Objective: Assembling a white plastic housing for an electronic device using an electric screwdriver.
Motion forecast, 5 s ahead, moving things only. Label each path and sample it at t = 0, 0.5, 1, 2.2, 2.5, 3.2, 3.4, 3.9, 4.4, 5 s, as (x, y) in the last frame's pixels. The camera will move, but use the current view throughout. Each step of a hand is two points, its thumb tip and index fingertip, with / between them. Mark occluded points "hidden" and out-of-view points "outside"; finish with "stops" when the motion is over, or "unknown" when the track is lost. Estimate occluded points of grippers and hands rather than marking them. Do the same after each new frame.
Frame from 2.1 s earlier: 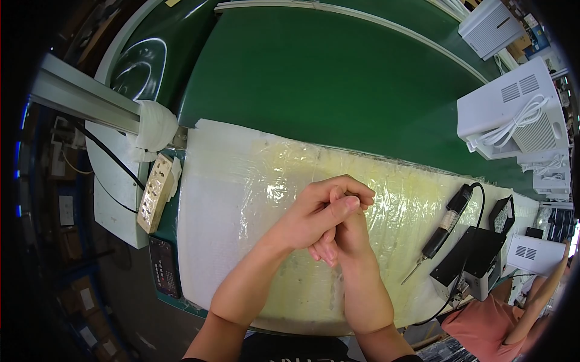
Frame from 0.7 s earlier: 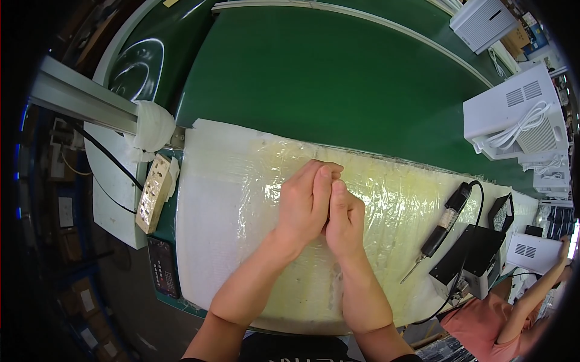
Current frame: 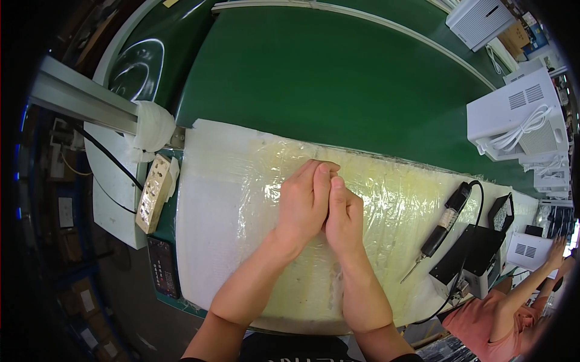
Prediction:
left hand: (323, 167)/(333, 169) (323, 165)/(331, 168) (328, 169)/(333, 159) (340, 206)/(343, 143) (336, 182)/(338, 145) (325, 180)/(332, 156) (326, 180)/(332, 157) (327, 182)/(336, 159) (324, 194)/(335, 170) (326, 186)/(332, 163)
right hand: (338, 178)/(317, 204) (340, 174)/(314, 193) (343, 178)/(335, 164) unknown

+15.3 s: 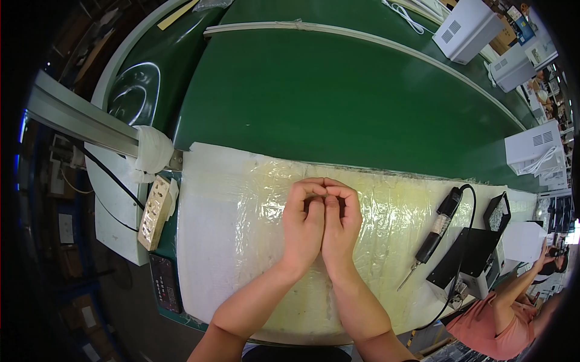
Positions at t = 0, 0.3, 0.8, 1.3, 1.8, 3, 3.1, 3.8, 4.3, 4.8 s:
white plastic device housing with power cord: hidden hidden hidden (412, 43) (412, 43) (412, 43) (412, 43) (412, 43) (412, 43) (432, 39)
left hand: (315, 201)/(321, 194) (315, 200)/(318, 191) (315, 200)/(321, 196) (315, 201)/(318, 196) (314, 200)/(318, 198) (318, 194)/(323, 187) (313, 192)/(319, 186) (303, 183)/(309, 184) (352, 85)/(353, 80) (495, 49)/(483, 19)
right hand: (332, 197)/(329, 190) (332, 196)/(323, 192) (332, 197)/(325, 193) (332, 198)/(322, 193) (331, 199)/(322, 194) (332, 191)/(330, 183) (328, 190)/(326, 182) (318, 185)/(315, 182) (343, 172)/(341, 165) (352, 168)/(353, 157)

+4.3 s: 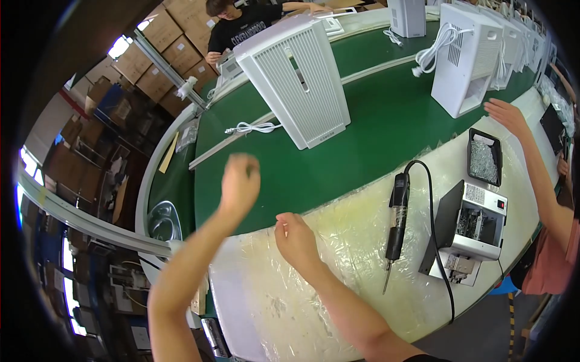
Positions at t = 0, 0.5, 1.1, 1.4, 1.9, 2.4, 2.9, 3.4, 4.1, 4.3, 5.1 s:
white plastic device housing with power cord: (295, 83) (302, 79) (343, 129) (267, 165) (243, 318) (277, 309) (296, 310) (283, 314) (309, 318) (314, 318) (319, 324)
black electric screwdriver: (397, 222) (397, 222) (397, 222) (397, 222) (397, 222) (393, 223) (406, 222) (526, 269) outside outside (222, 337)
left hand: (252, 170)/(254, 166) (288, 65)/(269, 55) (355, 56)/(321, 86) (179, 176)/(199, 187) (169, 333)/(180, 320) (192, 325)/(208, 318) (199, 315)/(214, 327) (305, 307)/(294, 261) (324, 318)/(317, 272) (326, 318)/(320, 275) (325, 317)/(319, 277)
right hand: (281, 224)/(281, 219) (288, 217)/(290, 209) (385, 188)/(376, 174) (364, 182)/(361, 178) (257, 248)/(266, 268) (396, 206)/(410, 204) (398, 226)/(409, 207) (536, 260)/(561, 226) unknown

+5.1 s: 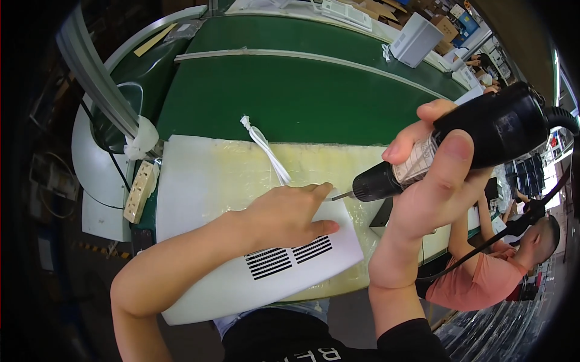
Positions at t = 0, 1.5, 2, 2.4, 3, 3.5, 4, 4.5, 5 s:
white plastic device housing with power cord: (267, 258) (245, 266) (236, 275) (234, 273) (253, 262) (222, 233) (347, 232) (358, 223) (361, 222)
black electric screwdriver: (430, 152) (464, 318) (198, 248) (197, 231) (481, 285) (460, 239) (531, 214) hidden hidden
left hand: (333, 226)/(323, 192) (236, 258)/(233, 218) (247, 258)/(242, 220) (248, 261)/(242, 220) (194, 240)/(195, 225) (104, 191)/(121, 204) (406, 187)/(374, 122) (428, 193)/(389, 140) (424, 190)/(392, 145)

